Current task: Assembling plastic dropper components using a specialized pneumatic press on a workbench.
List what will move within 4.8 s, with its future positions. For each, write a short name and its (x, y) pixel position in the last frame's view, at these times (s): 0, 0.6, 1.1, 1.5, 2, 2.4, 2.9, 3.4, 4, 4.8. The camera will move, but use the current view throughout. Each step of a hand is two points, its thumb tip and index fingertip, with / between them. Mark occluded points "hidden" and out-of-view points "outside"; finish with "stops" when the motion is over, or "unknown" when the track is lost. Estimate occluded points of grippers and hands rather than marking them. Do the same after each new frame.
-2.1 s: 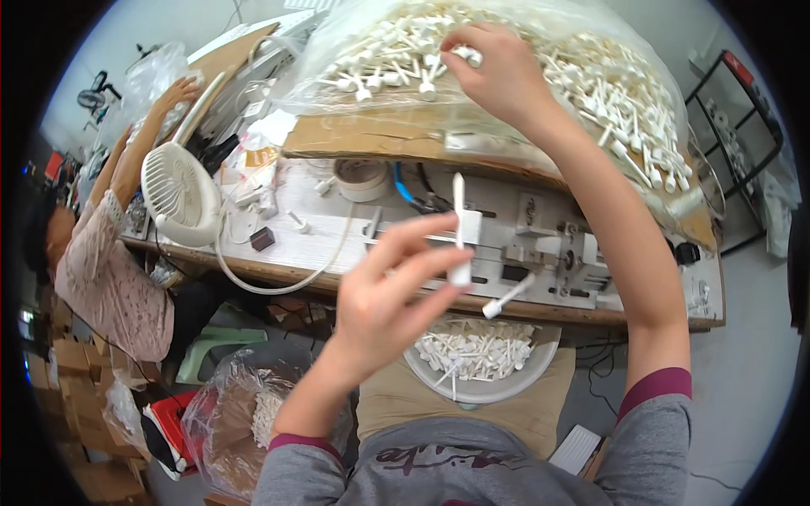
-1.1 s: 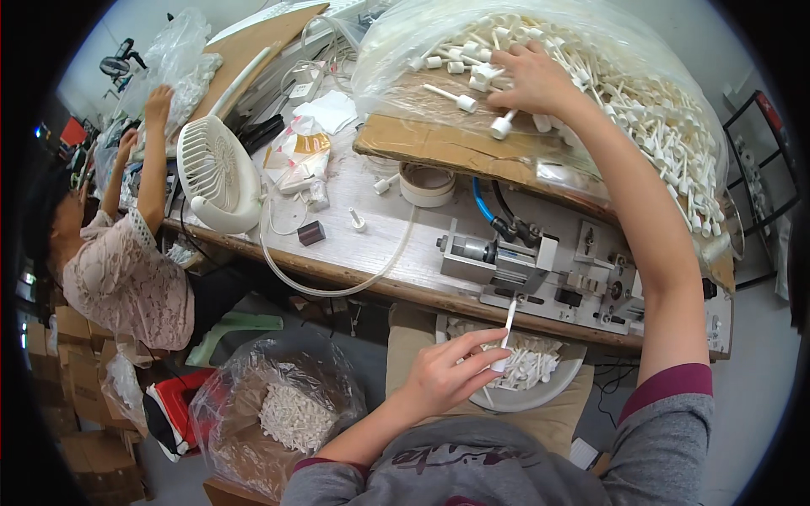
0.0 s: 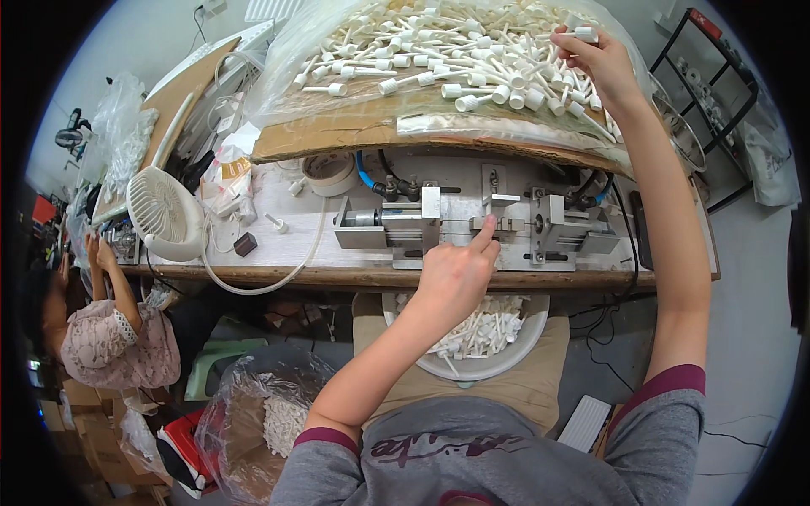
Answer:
white plastic dropper: (578, 35) (529, 228) (486, 217) (488, 243) hidden hidden hidden hidden hidden hidden
white plastic dropper: hidden (544, 228) (562, 230) (519, 248) (487, 234) (485, 253) (486, 227) hidden hidden hidden
white plastic dropper: hidden hidden hidden hidden (475, 108) (480, 194) (476, 240) (488, 218) (486, 216) hidden
white plastic dropper: hidden hidden hidden hidden hidden hidden hidden (531, 74) (576, 145) (486, 216)
white plastic dropper: hidden hidden hidden hidden hidden hidden hidden hidden (581, 130) (548, 231)
white plastic dropper: hidden hidden hidden hidden hidden hidden hidden hidden (613, 166) (575, 282)
left hand: (487, 272)/(486, 252) (521, 260)/(522, 224) (486, 271)/(489, 250) (500, 205)/(499, 177) (481, 126)/(475, 102) (475, 228)/(486, 196) (474, 274)/(478, 251) (492, 266)/(493, 247) (488, 270)/(491, 246) (492, 272)/(487, 253)
right hand: (557, 39)/(555, 35) (537, 219)/(532, 196) (545, 253)/(557, 220) (517, 275)/(525, 256) (489, 272)/(497, 259) (489, 267)/(495, 258) (531, 162)/(532, 140) (530, 76)/(532, 66) (576, 129)/(570, 116) (548, 249)/(557, 237)

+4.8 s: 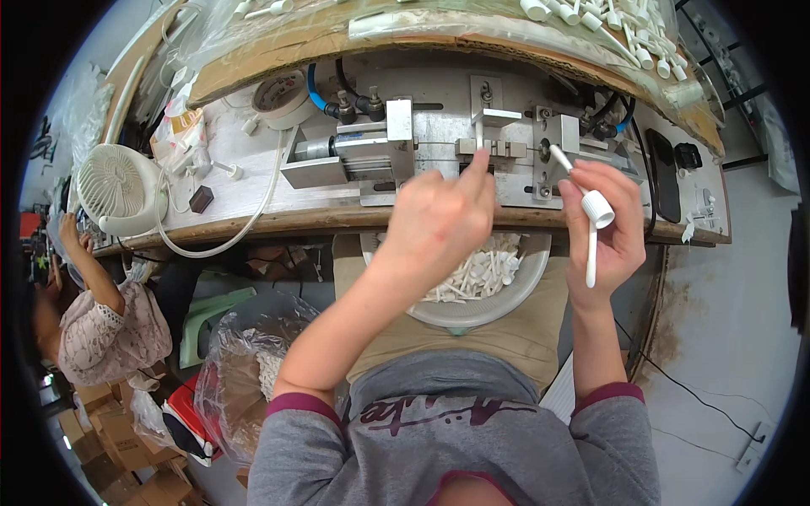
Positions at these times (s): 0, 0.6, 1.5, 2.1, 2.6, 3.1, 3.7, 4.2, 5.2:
white plastic dropper: (480, 139) (488, 160) hidden hidden hidden hidden hidden hidden hidden
white plastic dropper: (563, 162) (505, 214) (476, 179) hidden hidden hidden hidden hidden hidden
white plastic dropper: (595, 231) (538, 254) (562, 172) (479, 154) hidden hidden hidden hidden hidden
white plastic dropper: hidden hidden outside (460, 66) (481, 150) (482, 138) hidden hidden hidden
white plastic dropper: hidden hidden hidden hidden hidden (550, 3) (485, 165) hidden hidden
white plastic dropper: hidden hidden hidden hidden hidden (568, 11) (595, 102) (545, 116) (461, 148)
white plastic dropper: hidden hidden hidden hidden hidden hidden (579, 126) (600, 139) (603, 172)
left hand: (487, 209)/(481, 185) (509, 233)/(508, 192) (438, 8)/outside (458, 109)/(465, 65) (476, 215)/(479, 189) (488, 206)/(493, 166) (485, 212)/(489, 187) (497, 210)/(488, 189) (476, 209)/(476, 192)
right hand: (561, 186)/(574, 172) (522, 192)/(528, 162) (554, 212)/(563, 173) (491, 200)/(495, 190) (518, 4)/outside outside/(557, 4) (583, 68)/(574, 96) (585, 116)/(584, 141) (637, 134)/(612, 111)

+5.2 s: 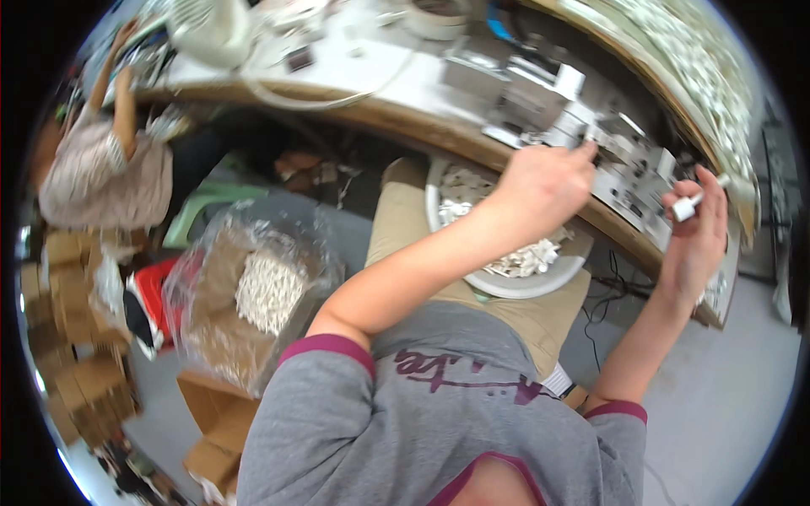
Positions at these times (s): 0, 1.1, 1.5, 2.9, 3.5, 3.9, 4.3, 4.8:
white plastic dropper: (688, 205) (666, 173) (619, 149) (581, 204) hidden hidden hidden hidden
white plastic dropper: hidden hidden hidden (686, 119) (600, 153) (602, 141) (603, 139) (612, 166)
white plastic dropper: hidden hidden hidden (679, 142) (641, 205) (685, 197) (657, 235) (631, 218)
white plastic dropper: hidden hidden hidden hidden (697, 211) (687, 225) (676, 240) (650, 224)
white plastic dropper: hidden hidden hidden (732, 130) (699, 193) (694, 252) (705, 203) (688, 187)
left hand: (580, 187)/(583, 174) (640, 207)/(660, 179) (603, 190)/(618, 158) (661, 141)/(682, 104) (577, 188)/(596, 170) (571, 186)/(589, 170) (579, 188)/(589, 168) (610, 242)/(634, 214)
right hand: (713, 195)/(700, 171) (678, 183)/(668, 173) (684, 71)/(692, 66) (710, 138)/(693, 117) (677, 197)/(666, 190) (667, 210)/(677, 200) (664, 214)/(682, 193) (646, 198)/(663, 176)

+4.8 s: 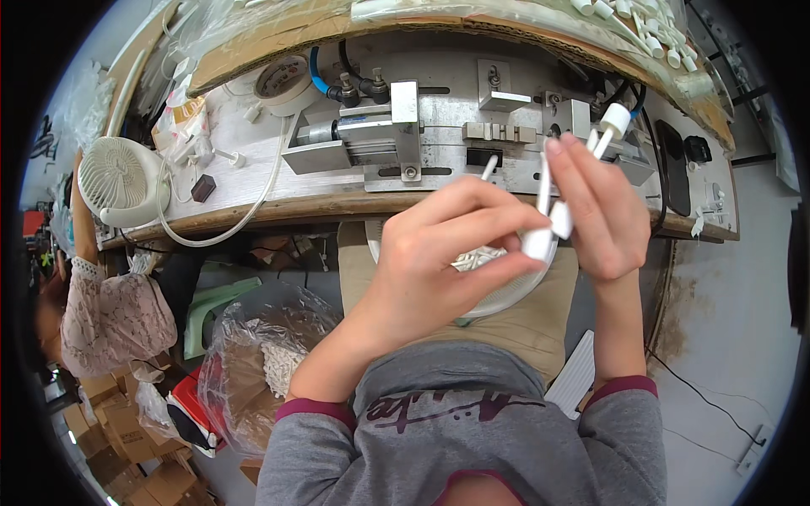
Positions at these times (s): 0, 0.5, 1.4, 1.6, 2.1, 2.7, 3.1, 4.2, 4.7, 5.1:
white plastic dropper: (540, 215) (487, 125) hidden hidden hidden hidden hidden hidden hidden hidden
white plastic dropper: (563, 215) (580, 154) (489, 163) (490, 160) (487, 130) (485, 150) hidden hidden hidden hidden
white plastic dropper: hidden hidden (607, 155) (601, 154) (605, 165) (578, 154) (512, 151) (487, 127) hidden hidden
white plastic dropper: (607, 133) (630, 189) (635, 184) (630, 182) (635, 194) (602, 193) (568, 188) (579, 165) (484, 143) hidden
white plastic dropper: hidden hidden hidden hidden hidden hidden hidden hidden outside (450, 41)
left hand: (523, 256)/(536, 214) (479, 193)/(486, 165) (500, 203)/(495, 173) (501, 210)/(496, 180) (490, 193)/(490, 170) (559, 247)/(570, 219) (512, 214)/(526, 174) (490, 193)/(487, 167) outside (464, 146)/(475, 105)
right hand: (560, 174)/(564, 140) (607, 158)/(608, 146) (638, 158)/(617, 137) (636, 160)/(613, 139) (641, 171)/(615, 153) (596, 165)/(588, 144) (546, 184)/(529, 159) (546, 210)/(579, 182) (483, 193)/(497, 176) (514, 60)/(526, 40)

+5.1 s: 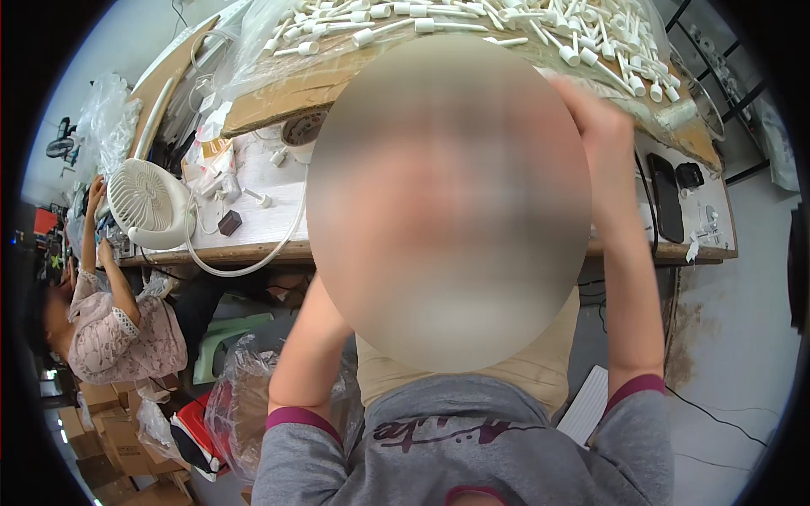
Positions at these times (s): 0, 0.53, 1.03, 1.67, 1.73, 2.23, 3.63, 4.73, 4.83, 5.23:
white plastic dropper: (454, 102) (490, 177) (485, 227) hidden hidden hidden hidden hidden hidden hidden
white plastic dropper: (502, 52) (516, 66) (503, 211) (467, 205) (467, 205) hidden hidden hidden hidden hidden
white plastic dropper: hidden hidden hidden (501, 52) (494, 49) (477, 181) (486, 212) hidden hidden hidden
white plastic dropper: hidden hidden hidden hidden hidden hidden hidden (576, 104) (566, 118) (548, 160)
white plastic dropper: hidden hidden hidden hidden hidden hidden hidden (612, 111) (600, 130) (586, 194)
left hand: (466, 200)/(474, 165) (487, 237)/(489, 214) (424, 26)/(410, 10) (481, 59)/(487, 37) (487, 59)/(491, 38) (475, 229)/(480, 195) (498, 47)/(497, 31) (486, 243)/(488, 222) (484, 245)/(487, 224) (496, 240)/(500, 207)
right hand: (507, 121)/(517, 101) (508, 72)/(511, 58) (505, 250)/(511, 225) (496, 124)/(508, 111) (513, 34)/(520, 36) (464, 26)/outside (534, 53)/(535, 28) (588, 99)/(567, 82) (584, 121)/(568, 102) (569, 196)/(569, 167)

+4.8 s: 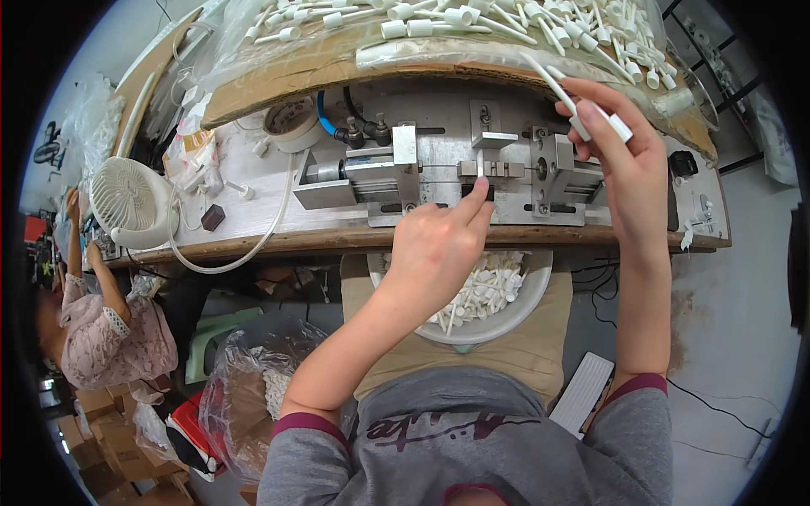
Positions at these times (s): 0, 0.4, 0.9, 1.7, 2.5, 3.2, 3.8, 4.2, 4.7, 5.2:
white plastic dropper: (564, 101) (545, 145) (482, 179) (471, 223) hidden hidden hidden hidden hidden hidden
white plastic dropper: (602, 114) (587, 180) (588, 201) (500, 195) (487, 200) hidden hidden hidden hidden hidden
white plastic dropper: hidden hidden hidden hidden (471, 133) (486, 163) hidden hidden hidden hidden
white plastic dropper: hidden hidden hidden hidden hidden (525, 41) (483, 197) (480, 164) (445, 250) hidden
white plastic dropper: hidden hidden hidden hidden hidden (549, 24) (596, 186) (564, 187) (478, 179) (491, 207)
white plastic dropper: hidden hidden hidden hidden hidden hidden hidden hidden (508, 25) (480, 156)
left hand: (477, 233)/(480, 211) (490, 227)/(494, 193) (483, 233)/(487, 206) (415, 32)/(393, 11) (470, 180)/(475, 141) (484, 224)/(490, 198) (480, 237)/(485, 211) (480, 225)/(482, 201) (510, 29)/(484, 11) (474, 201)/(483, 170)
right hand: (583, 105)/(566, 86) (567, 182)/(566, 152) (567, 215)/(568, 181) (502, 233)/(506, 210) (485, 23)/outside (544, 62)/(534, 39) (587, 187)/(551, 155) (552, 235)/(568, 199) (487, 223)/(493, 209) (509, 35)/(520, 16)

